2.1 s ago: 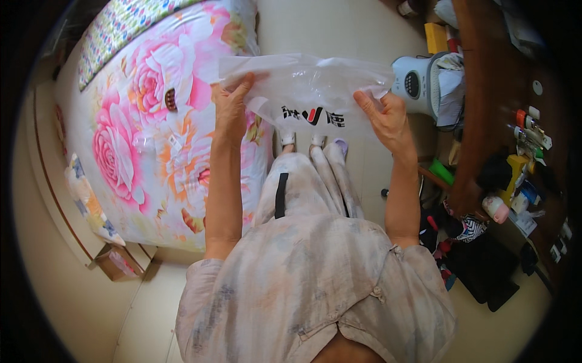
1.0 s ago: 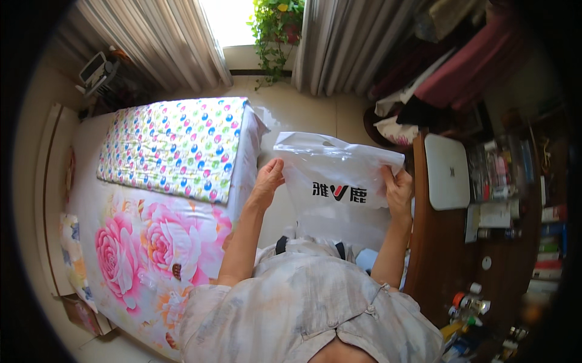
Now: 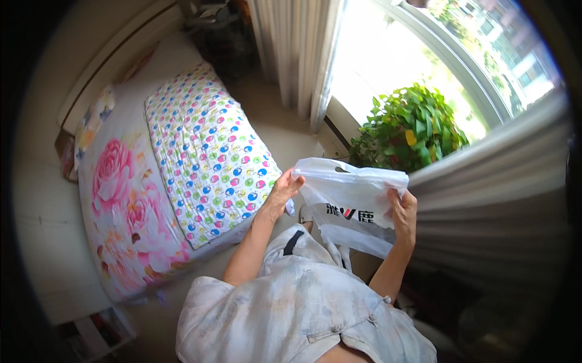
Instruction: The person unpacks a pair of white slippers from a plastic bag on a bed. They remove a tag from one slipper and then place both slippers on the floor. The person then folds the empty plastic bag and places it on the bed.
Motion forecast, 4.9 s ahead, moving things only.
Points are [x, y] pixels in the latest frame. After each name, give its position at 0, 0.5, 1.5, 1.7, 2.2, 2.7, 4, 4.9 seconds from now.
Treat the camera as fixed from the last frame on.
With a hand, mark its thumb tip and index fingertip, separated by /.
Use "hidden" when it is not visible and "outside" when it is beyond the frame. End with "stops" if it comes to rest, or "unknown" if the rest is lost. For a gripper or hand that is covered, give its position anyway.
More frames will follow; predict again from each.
white plastic bag with black and red logo: [350, 209] [305, 114] [257, 339] outside outside outside outside outside
left hand: [299, 173]/[299, 169] [251, 122]/[253, 123] [247, 353]/[248, 351] outside outside outside outside outside
right hand: [391, 187]/[385, 185] [346, 78]/[342, 92] [241, 332]/[226, 326] [219, 336]/[209, 333] [142, 351]/[142, 349] outside outside outside

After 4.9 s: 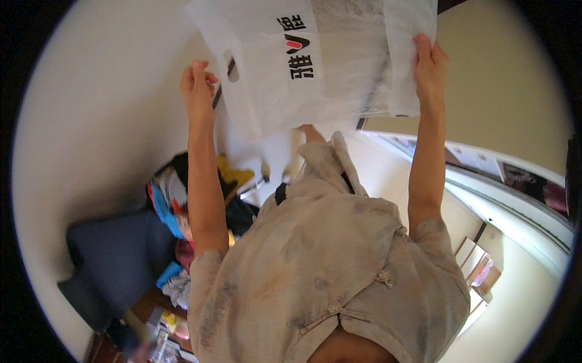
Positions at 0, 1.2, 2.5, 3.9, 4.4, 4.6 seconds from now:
white plastic bag with black and red logo: [327, 59] outside [402, 218] [324, 354] [303, 362] outside
left hand: [200, 63]/[209, 67] outside [443, 192]/[432, 190] [351, 347]/[350, 349] [331, 354]/[330, 352] [314, 359]/[313, 356]
right hand: [416, 35]/[408, 42] outside [356, 255]/[355, 246] [334, 351]/[335, 350] outside/[308, 362] outside

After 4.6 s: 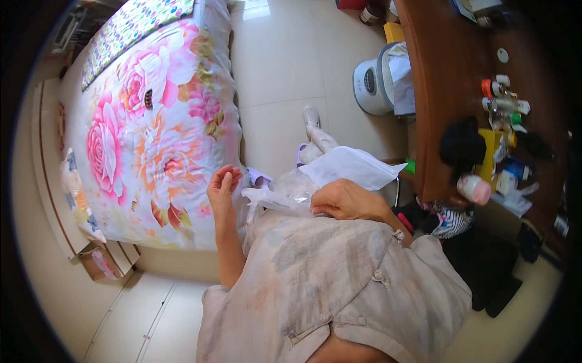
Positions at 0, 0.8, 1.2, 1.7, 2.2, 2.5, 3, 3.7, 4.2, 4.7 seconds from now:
white plastic bag with black and red logo: [314, 181] outside outside outside hidden hidden hidden hidden outside outside
left hand: [229, 172]/[230, 166] [204, 24]/[207, 26] outside outside outside unknown
right hand: [316, 212]/[322, 208] outside outside unknown

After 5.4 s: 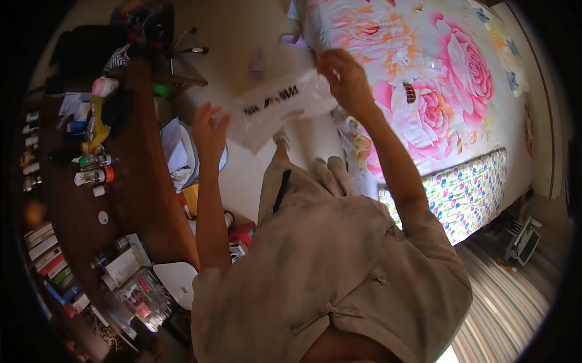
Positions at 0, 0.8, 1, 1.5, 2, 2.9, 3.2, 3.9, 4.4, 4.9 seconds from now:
white plastic bag with black and red logo: [277, 107] [239, 16] [238, 8] [301, 2] [326, 7] [340, 20] [349, 20] [372, 17] [388, 15] [386, 29]
left hand: [228, 119]/[216, 105] [224, 6]/[227, 9] outside outside outside outside/[245, 4] outside/[250, 2] [261, 15]/[263, 21] unknown
right hand: [325, 69]/[322, 66] [273, 2]/outside outside outside outside [359, 11]/[359, 12] [367, 11]/[368, 12] [393, 10]/[391, 11] [403, 11]/[401, 13] [399, 35]/[397, 35]

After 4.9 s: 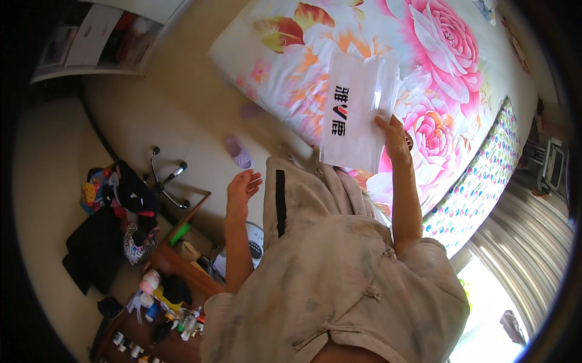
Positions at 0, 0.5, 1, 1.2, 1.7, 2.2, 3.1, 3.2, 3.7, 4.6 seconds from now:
white plastic bag with black and red logo: [357, 111] [309, 76] [309, 76] [309, 76] [309, 76] [309, 76] [309, 76] [309, 76] [302, 80] [283, 39]
clear plastic wrapper: hidden [252, 32] [252, 29] [261, 33] [315, 50] [275, 59] [353, 78] [356, 76] [384, 112] [346, 60]
clear plastic wrapper: [414, 83] [414, 83] [414, 83] [415, 78] [367, 89] [363, 78] [364, 76] [365, 76] [389, 113] [358, 63]
white paper tag with string: [385, 102] [385, 102] [385, 102] [385, 102] [385, 102] [373, 89] [359, 87] [362, 85] [386, 120] [359, 71]
left hand: [247, 173]/[253, 171] [262, 45]/[244, 48] [258, 44]/[247, 41] [261, 50]/[258, 45] [310, 70]/[307, 58] [271, 78]/[267, 67] [349, 110]/[349, 89] [351, 114]/[351, 91] [319, 94]/[313, 91] [268, 31]/[270, 34]
right hand: [378, 117]/[374, 111] [350, 92]/[364, 93] [413, 80]/[436, 95] [402, 78]/[420, 86] [352, 91]/[374, 96] [367, 81]/[374, 79] [338, 86]/[346, 79] [342, 87]/[349, 83] [372, 112]/[376, 112] [342, 72]/[350, 58]

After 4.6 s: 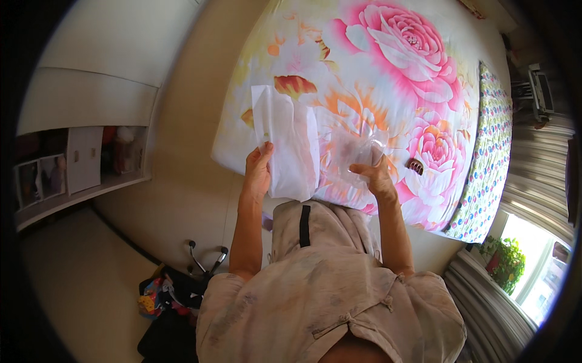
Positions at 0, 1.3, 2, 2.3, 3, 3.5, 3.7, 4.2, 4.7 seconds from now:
white plastic bag with black and red logo: [286, 143] [327, 141] [375, 174] [363, 170] [382, 166] [387, 171] [395, 189] [377, 190] [271, 203]
clear plastic wrapper: [356, 160] [376, 185] [386, 190] [393, 179] [402, 169] [392, 154] hidden hidden hidden
clear plastic wrapper: [364, 152] [381, 179] [390, 185] [397, 176] [414, 159] [400, 146] hidden hidden hidden
left hand: [272, 145]/[274, 144] [336, 161]/[323, 158] [358, 162]/[358, 159] [339, 134]/[341, 127] [385, 148]/[378, 144] [382, 152]/[387, 143] [403, 176]/[413, 167] [353, 181]/[354, 173] [237, 207]/[244, 206]
right hand: [354, 167]/[353, 146] [389, 188]/[382, 161] [399, 189]/[394, 179] [402, 190]/[400, 175] [416, 177]/[404, 149] [382, 172]/[391, 157] [369, 163]/[373, 154] [347, 182]/[354, 164] [310, 146]/[312, 146]

